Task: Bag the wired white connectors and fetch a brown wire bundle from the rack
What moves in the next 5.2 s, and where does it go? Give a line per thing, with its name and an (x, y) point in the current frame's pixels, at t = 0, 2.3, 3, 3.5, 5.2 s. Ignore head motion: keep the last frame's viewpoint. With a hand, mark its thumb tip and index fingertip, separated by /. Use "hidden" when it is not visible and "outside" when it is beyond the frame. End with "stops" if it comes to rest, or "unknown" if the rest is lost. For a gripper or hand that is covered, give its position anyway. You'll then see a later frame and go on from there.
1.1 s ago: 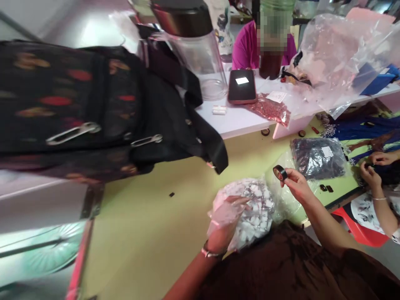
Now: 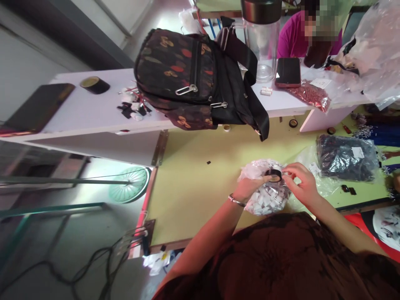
black tape roll: (274, 176) (267, 171) (268, 171) (268, 171) (271, 178)
left hand: (277, 177)/(279, 173) (265, 168)/(266, 167) (266, 168)/(264, 169) (266, 169)/(264, 169) (270, 176)/(273, 176)
right hand: (285, 177)/(280, 174) (270, 175)/(269, 167) (271, 175)/(270, 167) (273, 175)/(271, 167) (278, 174)/(278, 176)

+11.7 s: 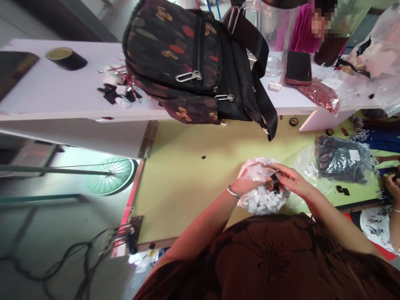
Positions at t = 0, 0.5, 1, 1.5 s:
black tape roll: (273, 183) (293, 173) (276, 171) (279, 178)
left hand: (273, 178)/(273, 175) (269, 170)/(270, 168) (276, 173)/(274, 166) (270, 166)/(273, 165)
right hand: (274, 178)/(266, 166) (289, 167)/(289, 167) (279, 171)/(280, 170) (276, 183)/(281, 182)

